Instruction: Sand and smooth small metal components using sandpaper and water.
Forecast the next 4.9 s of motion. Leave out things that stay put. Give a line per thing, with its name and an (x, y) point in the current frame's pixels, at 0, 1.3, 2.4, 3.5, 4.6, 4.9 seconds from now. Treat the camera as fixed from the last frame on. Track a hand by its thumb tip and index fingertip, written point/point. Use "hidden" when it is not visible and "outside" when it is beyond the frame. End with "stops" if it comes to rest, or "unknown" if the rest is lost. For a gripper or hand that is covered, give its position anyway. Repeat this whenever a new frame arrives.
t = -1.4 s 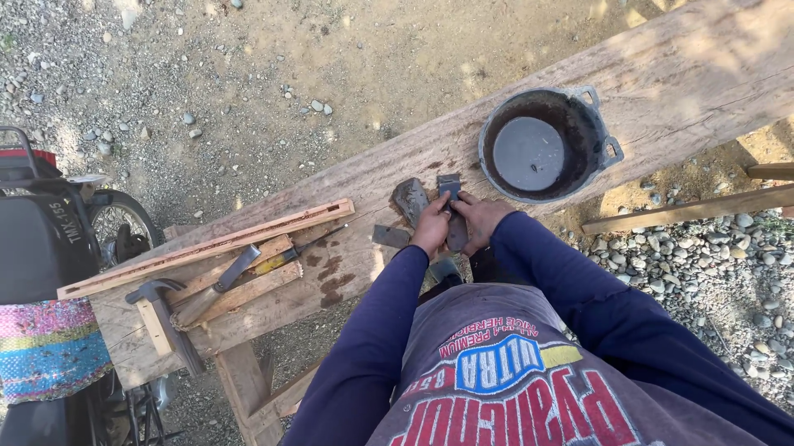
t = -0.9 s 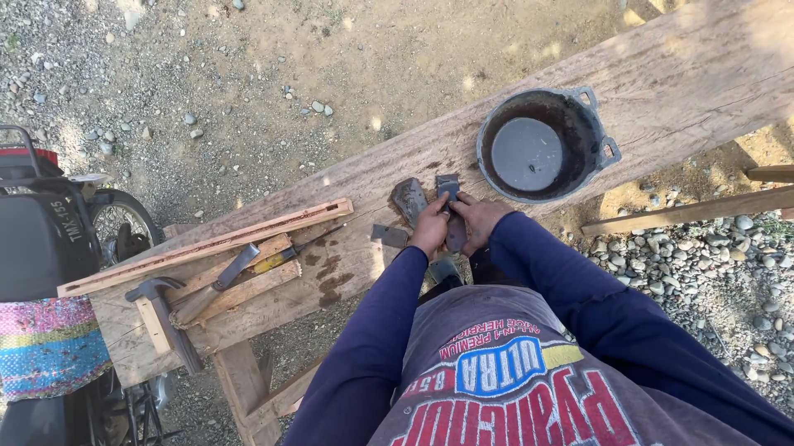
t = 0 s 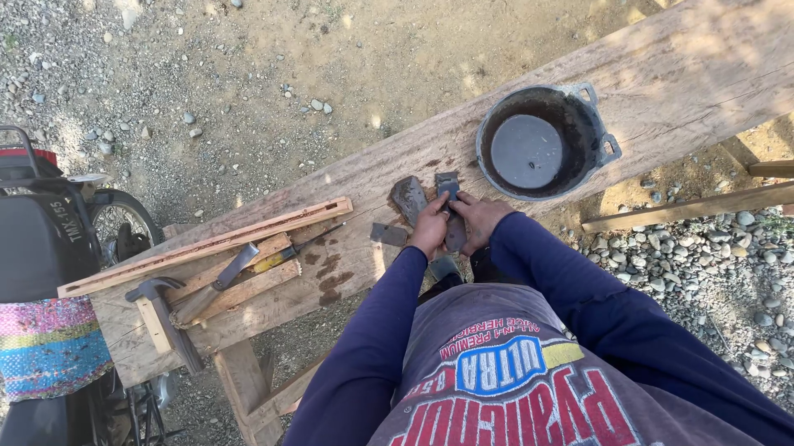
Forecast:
flat steel plane blade: (452, 218) (455, 227) (449, 209) (465, 240) (472, 216) (458, 200)
left hand: (445, 212)/(449, 191) (446, 223)/(450, 201) (454, 235)/(442, 213) (477, 213)/(429, 173) (421, 225)/(424, 224) (451, 219)/(446, 195)
right hand: (469, 261)/(452, 202) (469, 270)/(452, 211) (451, 218)/(442, 208) (465, 234)/(439, 223) (472, 202)/(447, 204) (460, 185)/(438, 185)

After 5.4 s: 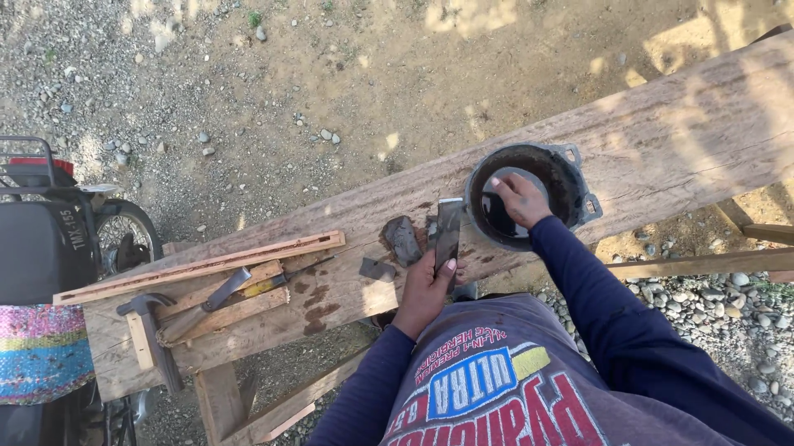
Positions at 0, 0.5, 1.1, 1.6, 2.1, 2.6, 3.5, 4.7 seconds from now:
flat steel plane blade: (447, 238) (439, 236) (433, 250) (441, 247) stops
left hand: (452, 262)/(456, 253) (441, 254)/(435, 231) (442, 261)/(425, 239) (439, 258)/(432, 234) (437, 257)/(433, 231) (441, 254)/(429, 225) (443, 253)/(434, 227) (444, 242)/(434, 218)
right hand: (494, 182)/(497, 185) (504, 198)/(515, 186) (449, 279)/(444, 243) (450, 299)/(444, 231) (447, 294)/(446, 229) (448, 293)/(446, 228) (451, 297)/(448, 231) (453, 288)/(447, 223)

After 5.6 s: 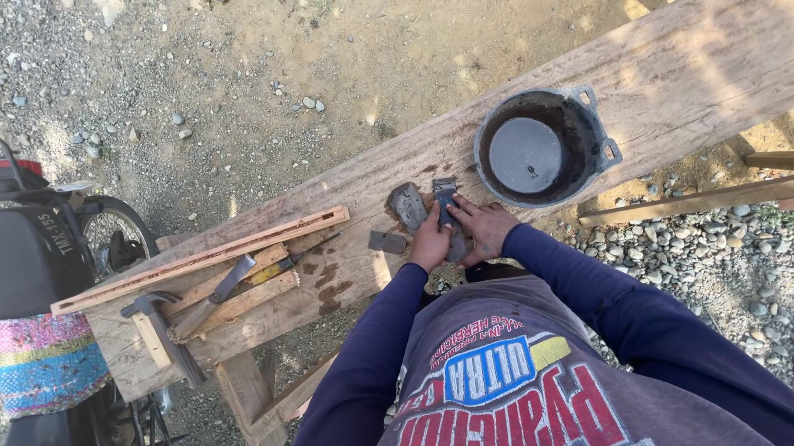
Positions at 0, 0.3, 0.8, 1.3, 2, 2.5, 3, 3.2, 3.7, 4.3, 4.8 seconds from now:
flat steel plane blade: (452, 225) (452, 232) (451, 229) (455, 247) (456, 242) (455, 237) (458, 249) (457, 238) (459, 251) (454, 239) (454, 233)
left hand: (449, 225)/(436, 198) (448, 235)/(438, 207) (447, 226)/(437, 203) (449, 244)/(438, 221) (451, 236)/(441, 214) (451, 231)/(441, 210) (453, 245)/(443, 223) (452, 233)/(441, 211) (452, 246)/(442, 224) (448, 234)/(438, 212) (449, 226)/(438, 205)
right hand: (464, 271)/(450, 203) (469, 271)/(451, 205) (466, 275)/(450, 208) (466, 292)/(453, 224) (469, 287)/(455, 221) (470, 284)/(455, 217) (472, 296)/(456, 228) (472, 285)/(457, 217) (473, 297)/(456, 229) (468, 285)/(452, 218) (471, 278)/(453, 210)

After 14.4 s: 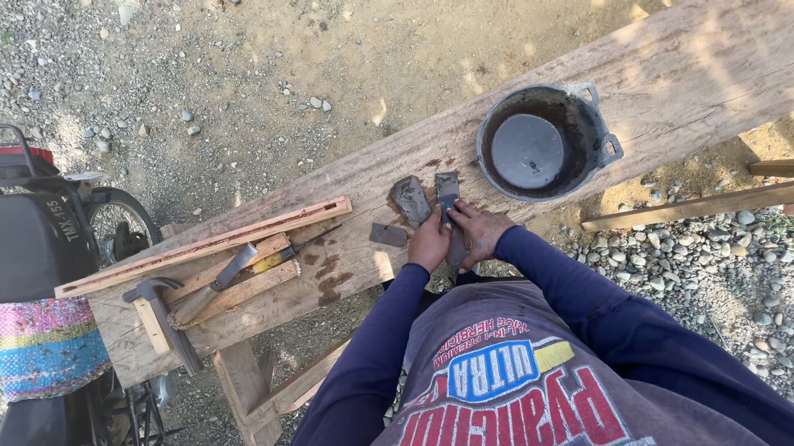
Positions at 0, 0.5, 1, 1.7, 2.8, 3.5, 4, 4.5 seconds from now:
flat steel plane blade: (454, 230) (453, 231) (455, 232) (453, 219) (454, 246) (455, 246) (455, 247) (457, 239)
left hand: (448, 225)/(438, 204) (448, 224)/(439, 203) (450, 226)/(440, 205) (447, 212)/(438, 191) (449, 243)/(440, 220) (450, 242)/(441, 220) (450, 243)/(441, 221) (451, 234)/(443, 212)
right hand: (467, 275)/(451, 208) (467, 274)/(451, 207) (469, 277)/(452, 209) (468, 263)/(451, 196) (468, 291)/(452, 225) (469, 290)/(452, 224) (471, 292)/(453, 225) (471, 284)/(455, 217)

